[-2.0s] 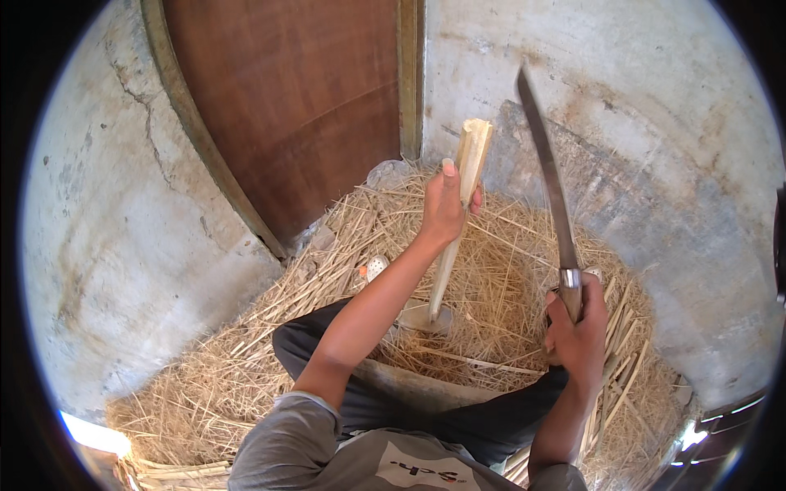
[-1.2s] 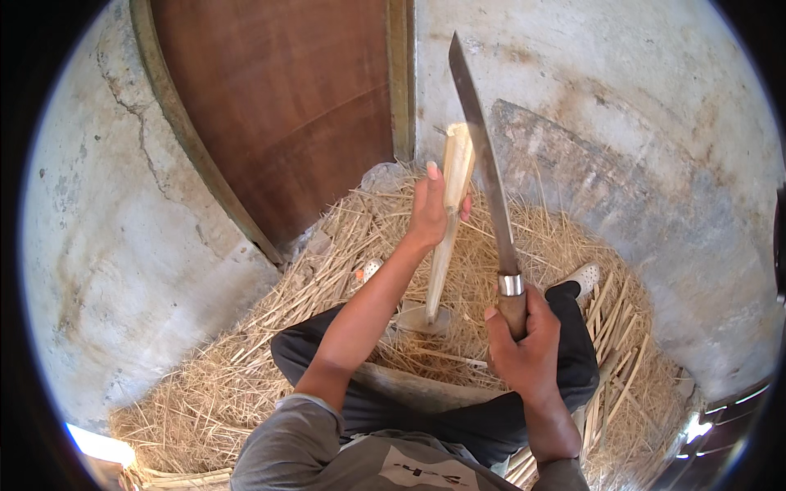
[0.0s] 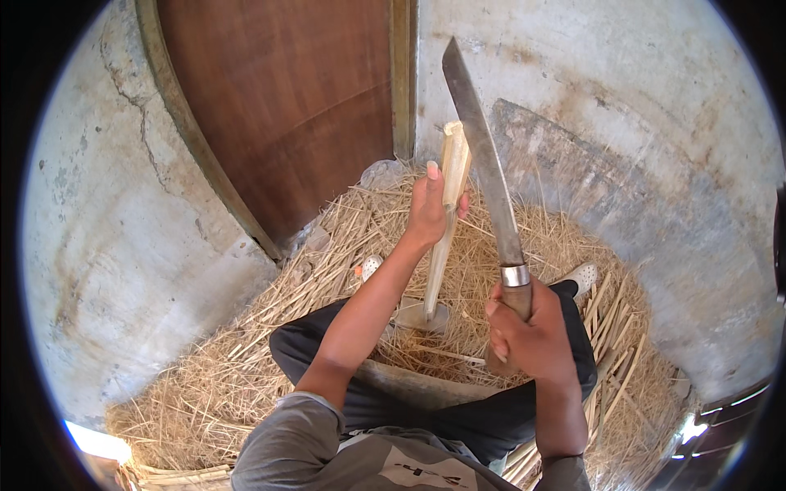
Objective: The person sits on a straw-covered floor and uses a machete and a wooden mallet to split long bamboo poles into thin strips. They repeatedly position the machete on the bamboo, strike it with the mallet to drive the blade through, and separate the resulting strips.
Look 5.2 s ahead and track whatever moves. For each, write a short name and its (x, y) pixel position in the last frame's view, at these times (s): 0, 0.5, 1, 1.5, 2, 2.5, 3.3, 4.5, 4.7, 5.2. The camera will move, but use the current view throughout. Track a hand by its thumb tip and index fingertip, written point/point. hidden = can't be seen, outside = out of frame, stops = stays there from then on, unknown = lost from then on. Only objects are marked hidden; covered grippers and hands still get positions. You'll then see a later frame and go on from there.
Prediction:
machete with wooden handle: (500, 206) (500, 183) (510, 182) (481, 193) (500, 187) (489, 195) (496, 192) (481, 193) (470, 197) (412, 204)
left hand: (429, 163)/(466, 188) (431, 167)/(461, 190) (425, 170)/(461, 193) (429, 175)/(465, 199) (433, 180)/(471, 201) (428, 180)/(468, 207) (433, 182)/(471, 205) (432, 184)/(463, 199) (411, 188)/(414, 173) (411, 305)/(399, 263)
right hand: (493, 303)/(497, 291) (496, 295)/(503, 272) (495, 290)/(496, 276) (485, 289)/(491, 271) (486, 295)/(493, 280) (484, 296)/(492, 280) (486, 296)/(493, 280) (477, 296)/(486, 278) (461, 288)/(455, 275) (502, 295)/(490, 275)

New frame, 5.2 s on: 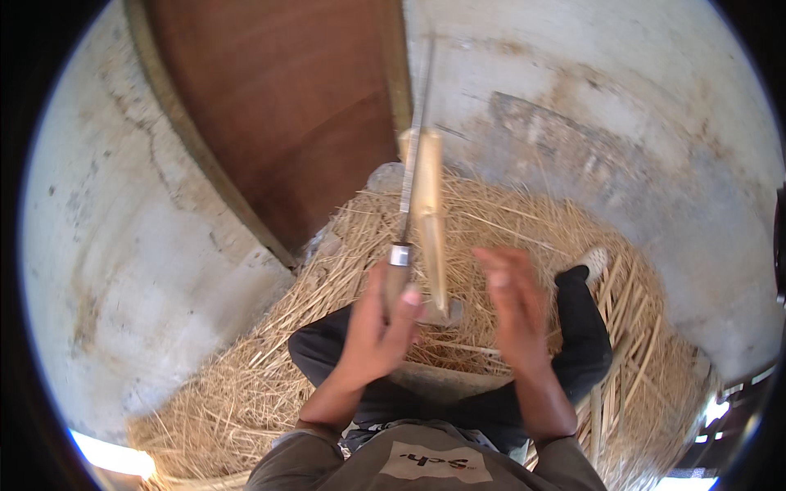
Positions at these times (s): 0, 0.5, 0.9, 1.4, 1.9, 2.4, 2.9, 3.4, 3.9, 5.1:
machete with wooden handle: (408, 196) (339, 159) (358, 141) (408, 123) (414, 147) (414, 149) (424, 179) (420, 204) (421, 244) (434, 272)
pale split bamboo length: (430, 218) (422, 223) (437, 217) (461, 222) (456, 219) (452, 217) (460, 216) (457, 215) (458, 217) (478, 207)
long wooden stick mallet: hidden (574, 404) (574, 419) (710, 295) (603, 222) (741, 202) (763, 238) (614, 230) (533, 304) (608, 272)
left hand: (414, 290)/(401, 253) (308, 235)/(321, 219) (322, 205)/(331, 198) (367, 157)/(369, 175) (379, 170)/(361, 195) (386, 177)/(368, 198) (384, 207)/(371, 215) (382, 228)/(367, 229) (392, 253)/(376, 252) (411, 299)/(401, 294)
right hand: (501, 275)/(489, 258) (536, 439)/(551, 448) (540, 445)/(544, 446) (656, 386)/(665, 377) (633, 305)/(637, 278) (710, 231)/(715, 226) (738, 210)/(745, 190) (633, 322)/(642, 293) (540, 356)/(546, 349) (575, 350)/(583, 346)

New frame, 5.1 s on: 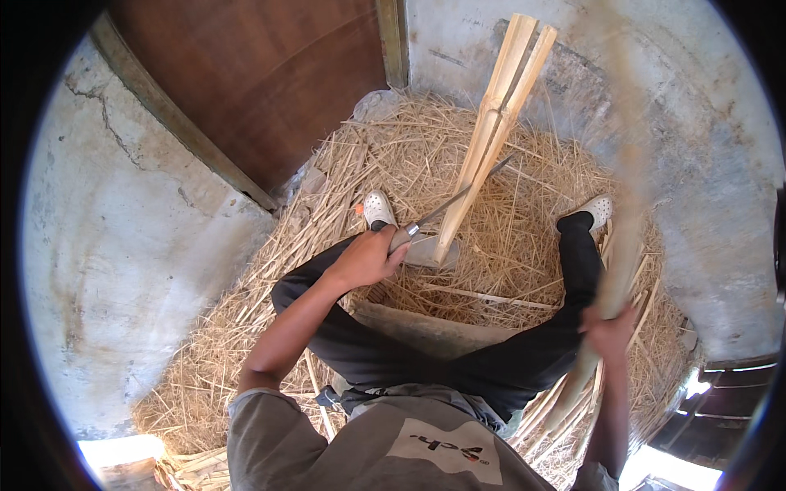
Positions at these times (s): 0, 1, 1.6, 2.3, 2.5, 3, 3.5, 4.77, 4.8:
machete with wooden handle: (432, 215) (425, 237) (422, 246) (420, 258) (422, 256) (424, 257) (418, 276) (421, 256) (423, 253)
pale split bamboo length: (485, 141) (465, 138) (458, 137) (449, 139) (439, 148) (457, 141) (486, 157) (540, 215) (540, 215)
long wooden stick mallet: (628, 233) (534, 284) (506, 290) (506, 287) (579, 238) (506, 274) (492, 279) (627, 280) (641, 288)
left hand: (405, 248)/(393, 241) (411, 266)/(400, 262) (409, 273)/(398, 267) (409, 287)/(397, 284) (410, 290)/(398, 287) (414, 283)/(402, 280) (416, 287)/(404, 284) (404, 294)/(393, 292) (404, 293)/(394, 291)
right hand: (586, 315)/(595, 311) (532, 341)/(536, 332) (507, 342)/(510, 336) (509, 332)/(513, 329) (563, 301)/(563, 290) (508, 301)/(510, 298) (496, 305)/(506, 303) (603, 360)/(607, 355) (607, 368)/(612, 364)

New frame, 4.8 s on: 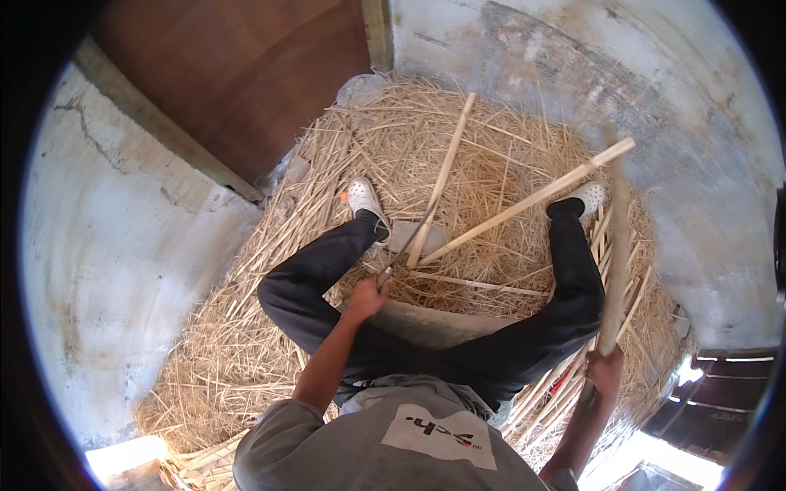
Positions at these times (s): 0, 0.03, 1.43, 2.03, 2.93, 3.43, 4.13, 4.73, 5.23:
machete with wooden handle: (407, 244) (408, 241) (386, 234) (367, 240) (352, 234) (376, 234) (394, 225) (387, 224) (387, 221)
pale split bamboo length: (528, 203) (528, 203) (505, 222) (504, 209) (445, 213) (626, 322) (572, 313) hidden hidden
long wooden stick mallet: (618, 270) (633, 278) hidden hidden (587, 398) stops
wide split bamboo length: hidden hidden hidden hidden (608, 336) (599, 347) (591, 357) (590, 340) (616, 327)
right hand: (593, 352)/(597, 347) (597, 359)/(602, 355) (466, 244)/(473, 246) (440, 242)/(446, 237) (435, 231)/(439, 230) (600, 361)/(611, 346) (588, 356)/(602, 351) (590, 344)/(597, 338) (615, 333)/(622, 330)

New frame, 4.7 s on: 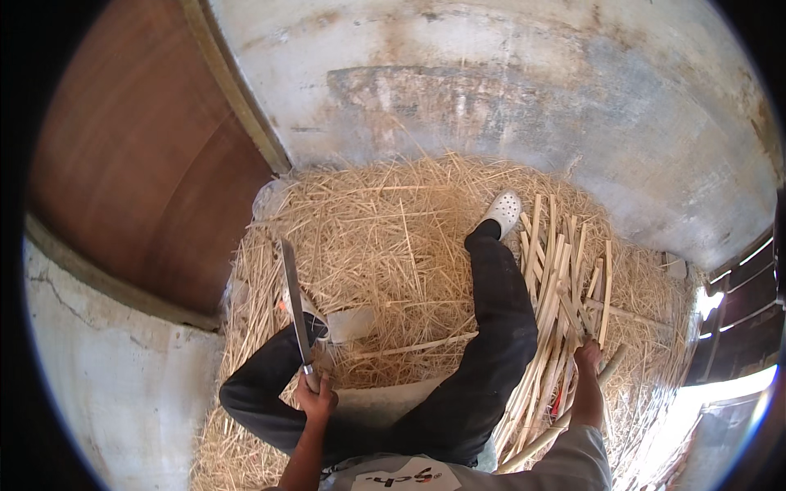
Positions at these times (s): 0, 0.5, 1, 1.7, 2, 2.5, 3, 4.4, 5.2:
machete with wooden handle: (301, 329) (300, 326) (253, 319) (173, 341) (154, 336) (151, 327) hidden (146, 328) (128, 303)
wide split bamboo length: (583, 341) (601, 319) (608, 197) (316, 241) (313, 238) (304, 248) (300, 251) (297, 252) (219, 303)
left hand: (324, 376)/(317, 378) (323, 375)/(318, 376) (279, 379)/(275, 383) (176, 420)/(199, 418) (164, 427)/(183, 421) (164, 410)/(179, 411) unknown
right hand: (581, 347)/(588, 338) (599, 328)/(605, 321) (620, 117)/(618, 113) (286, 266)/(292, 258) (283, 260)/(290, 251) (276, 269)/(281, 257) (273, 275)/(279, 261) (274, 278)/(275, 258) (575, 351)/(594, 348)

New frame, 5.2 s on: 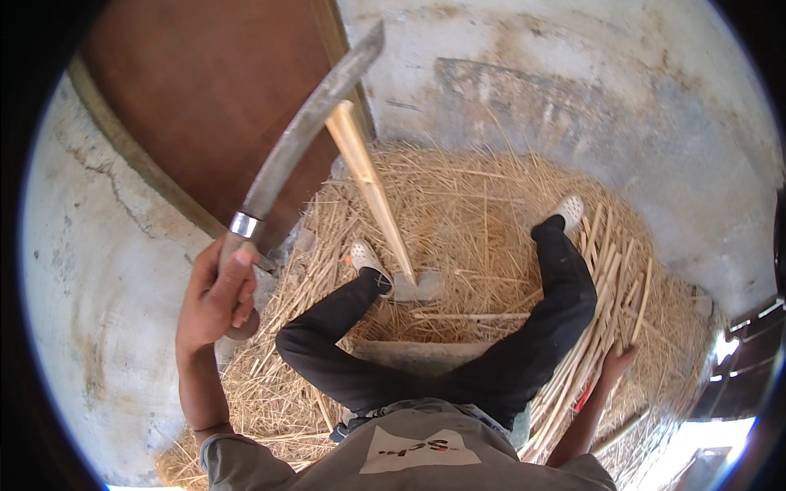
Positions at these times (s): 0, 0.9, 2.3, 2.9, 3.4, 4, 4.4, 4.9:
machete with wooden handle: (278, 168) (289, 166) (279, 168) (284, 171) (326, 188) (337, 200) (344, 223) (365, 220)
long wooden stick mallet: (614, 436) (597, 451) (546, 186) (688, 243) (743, 309) (752, 327) (515, 262) (567, 261)
wide split bamboo length: (375, 196) (412, 228) (355, 225) (357, 222) (377, 220) (380, 218) (387, 213) (403, 207)
left hand: (242, 249)/(251, 266) (242, 245)/(250, 269) (251, 205)/(242, 234) (260, 212)/(253, 236) (300, 228)/(297, 240) (317, 241)/(315, 246) (321, 258)/(311, 265) (343, 266)/(332, 274)
right hand: (608, 343)/(624, 345) (556, 434)/(571, 442) (650, 312)/(659, 274) (660, 287)/(672, 263) (757, 242)/(755, 229) (751, 255)/(753, 233) (573, 325)/(582, 299) (582, 278)/(598, 269)

